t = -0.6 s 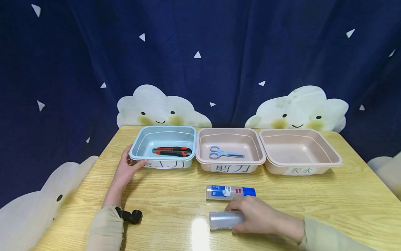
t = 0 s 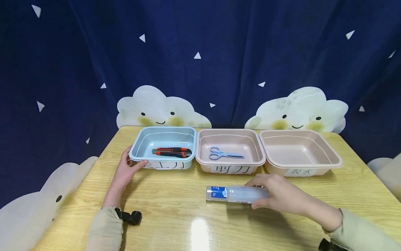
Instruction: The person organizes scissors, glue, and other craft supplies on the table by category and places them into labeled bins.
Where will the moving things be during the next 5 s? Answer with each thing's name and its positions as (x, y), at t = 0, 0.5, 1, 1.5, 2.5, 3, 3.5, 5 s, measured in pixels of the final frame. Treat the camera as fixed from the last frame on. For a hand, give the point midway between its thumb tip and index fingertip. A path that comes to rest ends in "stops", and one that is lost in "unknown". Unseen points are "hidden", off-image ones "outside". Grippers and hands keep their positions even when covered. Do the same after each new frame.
clear glue bottle with blue cap: (252, 195) (271, 170) (282, 152) (287, 146) stops
right hand: (249, 197) (268, 172) (281, 154) (285, 146) (280, 147) (280, 149) (281, 149) (258, 162)

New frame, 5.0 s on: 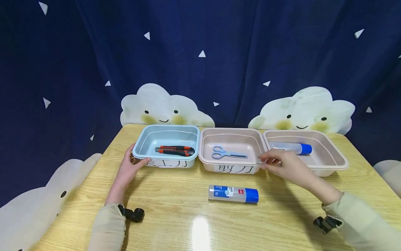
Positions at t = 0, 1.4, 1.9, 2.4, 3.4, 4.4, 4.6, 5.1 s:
clear glue bottle with blue cap: (233, 194) (233, 193) (233, 194) (239, 193) (273, 169) (296, 150) stops
right hand: (261, 162) (225, 194) (223, 194) (231, 193) (267, 168) (287, 151) (289, 150) (290, 152)

